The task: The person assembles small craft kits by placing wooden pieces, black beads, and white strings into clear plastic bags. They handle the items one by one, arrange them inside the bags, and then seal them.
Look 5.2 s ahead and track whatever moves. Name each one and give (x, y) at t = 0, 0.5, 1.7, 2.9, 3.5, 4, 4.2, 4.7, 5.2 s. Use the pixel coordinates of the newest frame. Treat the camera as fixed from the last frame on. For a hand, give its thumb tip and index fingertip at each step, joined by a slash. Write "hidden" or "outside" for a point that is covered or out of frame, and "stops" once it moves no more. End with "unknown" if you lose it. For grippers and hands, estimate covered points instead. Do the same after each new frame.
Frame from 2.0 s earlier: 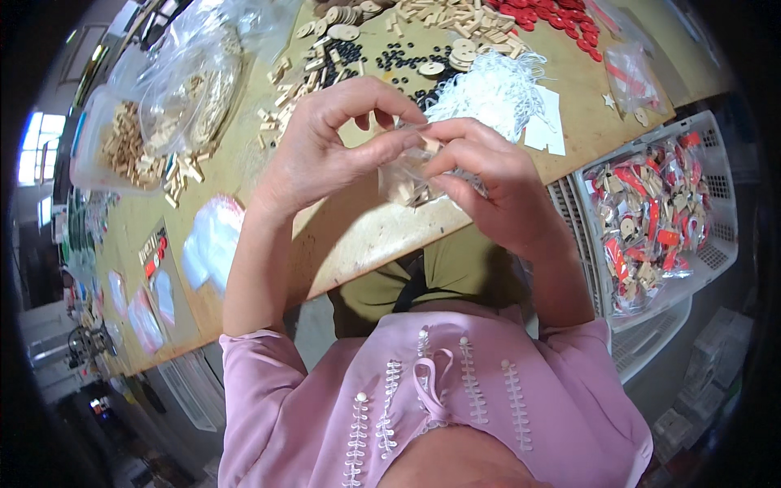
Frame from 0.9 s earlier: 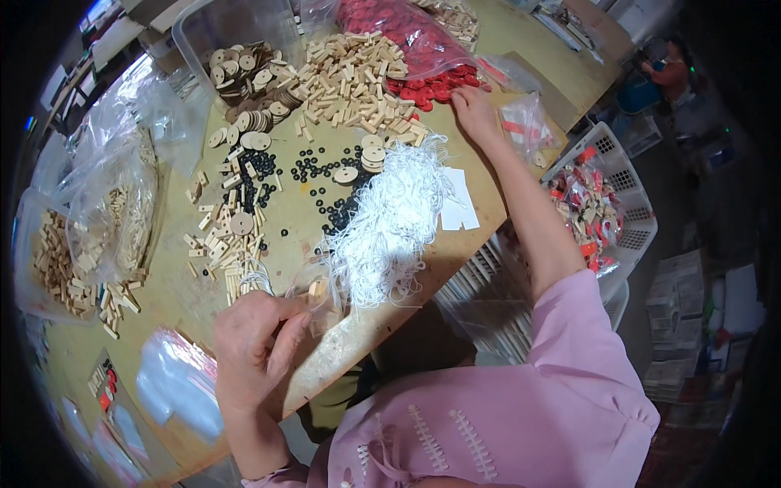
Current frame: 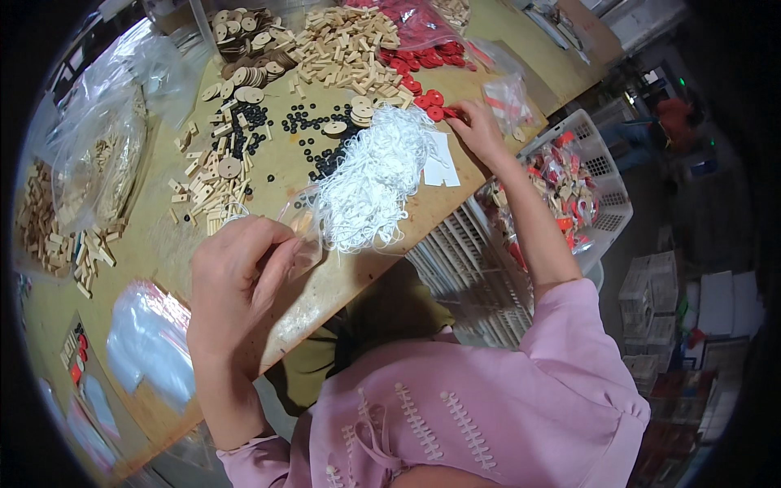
clear zip bag: (300, 232) (302, 216) (313, 226) (268, 224) (280, 229) (294, 242) (302, 248) (295, 259) (301, 257)
red plastic discs: (450, 112) (465, 96) (324, 181) (266, 212) (280, 219) (299, 235) (306, 239) (297, 263) hidden
red flag strip with yellow stars: hidden hidden hidden (438, 168) (434, 171) (396, 167) (342, 154) (317, 226) (315, 239)
left hand: (293, 243)/(285, 243) (303, 240)/(287, 239) (315, 242)/(302, 231) (243, 216)/(233, 219) (267, 226)/(256, 228) (281, 238)/(281, 225) (293, 240)/(292, 229) (294, 236)/(288, 225) (292, 233)/(284, 224)
right hand: (449, 120)/(451, 108) (459, 100)/(456, 96) (349, 170)/(341, 161) (453, 186)/(454, 170) (444, 173)/(443, 168) (431, 139)/(420, 127) (379, 127)/(368, 116) (331, 210)/(325, 212) (331, 220)/(326, 218)

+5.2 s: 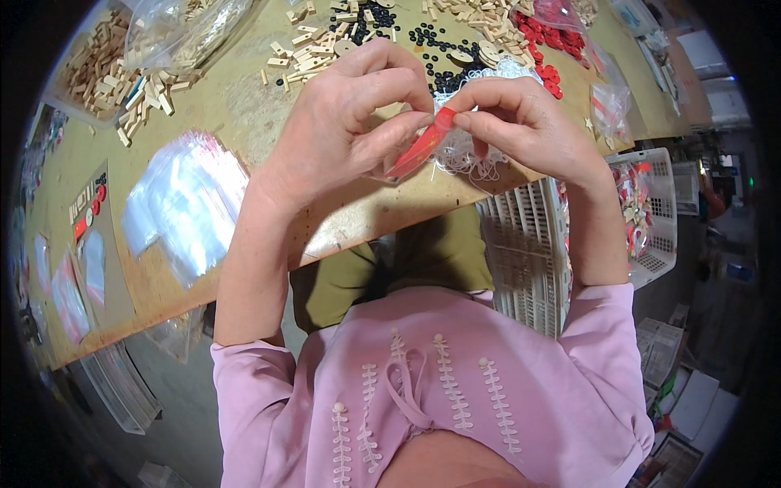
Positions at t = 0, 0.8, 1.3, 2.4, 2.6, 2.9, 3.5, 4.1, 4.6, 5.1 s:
clear zip bag: (412, 149) (429, 110) (479, 190) (412, 179) (409, 175) (389, 214) (391, 212) (391, 206) (407, 228) (497, 219)
red plastic discs: hidden hidden (492, 193) (415, 180) hidden hidden hidden hidden hidden hidden
red flag strip with yellow stars: (425, 142) (447, 123) (469, 210) hidden hidden (390, 207) (397, 209) (395, 204) (402, 235) (495, 219)
white string: hidden hidden hidden (355, 75) (411, 171) (385, 208) (379, 214) (376, 209) hidden hidden
left hand: (418, 119)/(416, 106) (443, 146)/(434, 101) (396, 83)/(402, 78) (337, 106)/(337, 98) (369, 197)/(389, 181) (359, 233)/(375, 212) (359, 207)/(359, 203) (351, 197)/(353, 195) (376, 203)/(367, 202) (369, 243)/(369, 240)
right hand: (455, 125)/(447, 124) (463, 93)/(448, 99) (527, 201)/(522, 190) (434, 197)/(429, 190) (421, 198)/(411, 189) (400, 230)/(387, 222) (420, 189)/(406, 177) (427, 170)/(416, 164) (408, 194)/(404, 191) (526, 202)/(521, 194)

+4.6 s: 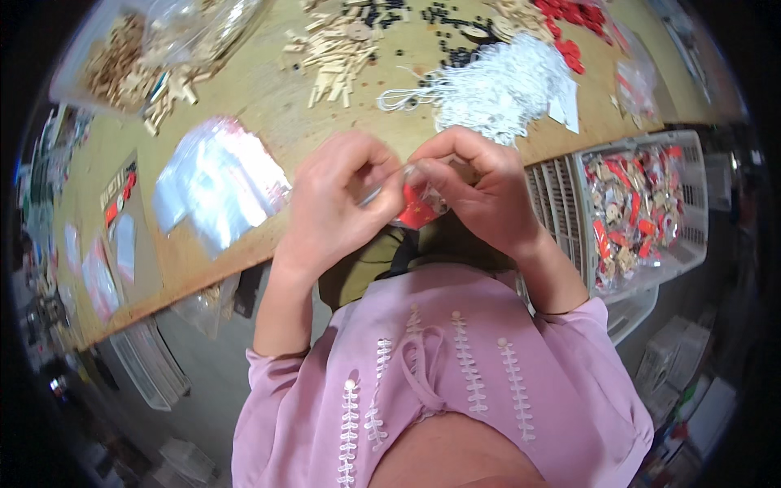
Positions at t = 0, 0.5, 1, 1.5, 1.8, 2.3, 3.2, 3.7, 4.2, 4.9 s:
clear zip bag: (419, 199) (512, 191) hidden hidden hidden hidden hidden hidden hidden hidden
red flag strip with yellow stars: (415, 207) (518, 191) hidden hidden hidden hidden hidden hidden hidden hidden
clear zip bag: hidden hidden hidden (258, 221) (331, 209) (354, 175) (306, 203) (312, 165) (299, 149) (307, 160)
long wooden blocks: hidden hidden hidden hidden hidden hidden hidden (176, 100) (206, 97) (291, 147)
left hand: (388, 176)/(378, 174) (382, 215)/(381, 211) (277, 185)/(262, 190) (254, 215)/(247, 221) (313, 215)/(302, 217) (339, 197)/(334, 193) (253, 182)/(253, 168) (186, 102)/(177, 101) (205, 97)/(198, 95) (289, 156)/(286, 130)
right hand: (418, 166)/(414, 163) (543, 174)/(537, 166) (631, 160)/(629, 141) (357, 209)/(352, 205) (340, 204)/(347, 216) (352, 201)/(359, 207) (344, 194)/(327, 189) (320, 153)/(312, 148) (320, 139)/(313, 134) (320, 147)/(312, 143)

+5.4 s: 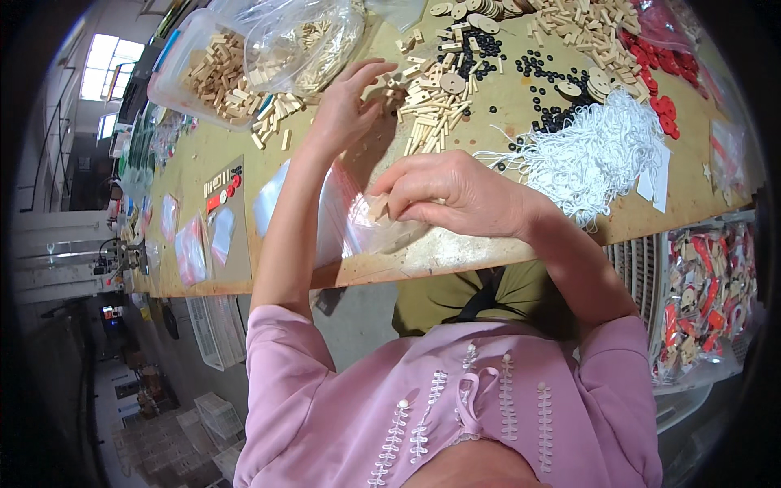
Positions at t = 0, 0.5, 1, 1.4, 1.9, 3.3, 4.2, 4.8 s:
clear zip bag: (390, 222) (411, 230) (399, 208) (394, 180) (386, 236) (402, 200) (402, 200) (403, 188)
long wooden blocks: (379, 207) (417, 241) (404, 220) (404, 193) (391, 246) (401, 223) (403, 222) (407, 210)
short wooden blocks: (393, 90) (387, 95) (394, 89) (360, 96) hidden (407, 207) (413, 203) (410, 193)
thin wooden dowels: hidden hidden hidden hidden hidden (382, 129) (409, 198) (406, 190)
left hand: (382, 93)/(393, 72) (389, 104)/(384, 95) (398, 96)/(385, 90) (358, 108)/(354, 95) (351, 127)/(351, 125) (384, 136)/(378, 133) (388, 108)/(388, 100) (339, 150)/(344, 146)
right hand: (408, 209)/(397, 208) (408, 212)/(397, 209) (406, 193)/(399, 187) (411, 176)/(406, 170) (411, 222)/(403, 221) (413, 187)/(409, 181) (412, 179)/(409, 175) (419, 165)/(417, 165)

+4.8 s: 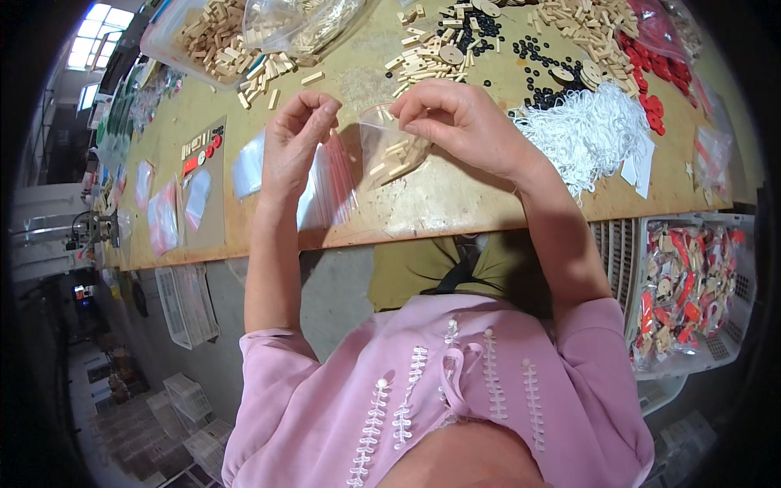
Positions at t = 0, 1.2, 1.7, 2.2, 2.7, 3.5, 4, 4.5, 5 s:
clear zip bag: (393, 146) (475, 242) (466, 248) (450, 240) (448, 242) (448, 243) (496, 179) (500, 107) (496, 108)
handful of black beads: hidden hidden hidden (489, 72) (505, 76) (506, 75) (470, 45) (497, 62) (484, 130)
left hand: (331, 106)/(335, 103) (548, 93)/(548, 84) (505, 49)/(521, 63) (497, 42)/(527, 64) (478, 39)/(529, 47) (483, 42)/(532, 44) (449, 13)/(492, 10) outside/(525, 20) outside
right hand: (411, 125)/(408, 125) (497, 261)/(499, 251) (486, 263)/(488, 254) (472, 252)/(475, 246) (476, 257)/(472, 248) (472, 256)/(470, 247) (524, 184)/(524, 177) (506, 121)/(502, 108) (538, 99)/(531, 94)

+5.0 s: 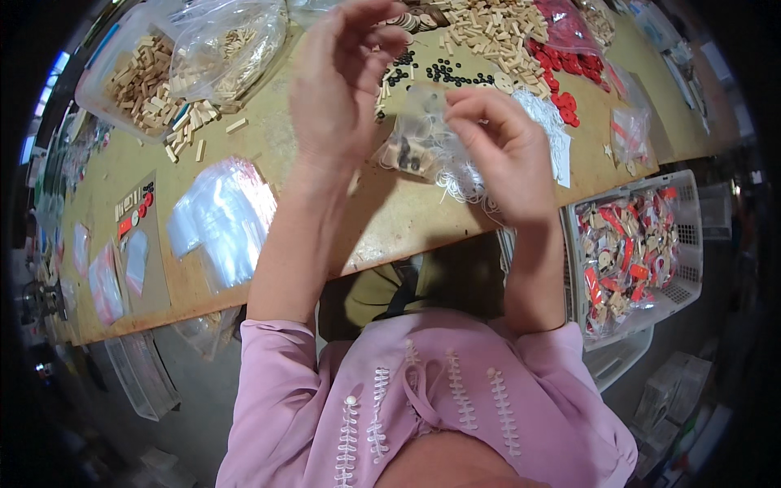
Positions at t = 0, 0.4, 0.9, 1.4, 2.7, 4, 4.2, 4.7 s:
clear zip bag: (419, 137) (478, 166) (525, 201) (514, 181) (513, 179) (498, 167) (497, 170) (505, 176)
handful of black beads: (409, 159) (464, 181) (518, 222) (511, 200) hidden hidden hidden hidden
round wooden disc: (486, 91) (486, 91) (475, 85) (491, 73) (512, 191) (499, 179) (494, 184) (502, 186)
small flat wooden blocks: hidden hidden hidden hidden (431, 36) (523, 123) (513, 144) (505, 179)
left hand: (324, 16)/(380, 9) (427, 70)/(435, 67) (465, 87)/(463, 81) (488, 77)/(483, 67) (430, 44)/(422, 38) (518, 132)/(527, 114) (506, 141)/(519, 129) (448, 43)/(439, 29)
right hand: (457, 122)/(450, 118) (520, 172)/(516, 164) (553, 207)/(552, 204) (539, 187)/(536, 183) (532, 194)/(539, 184) (520, 178)/(521, 173) (518, 182)/(519, 177) (523, 202)/(527, 192)

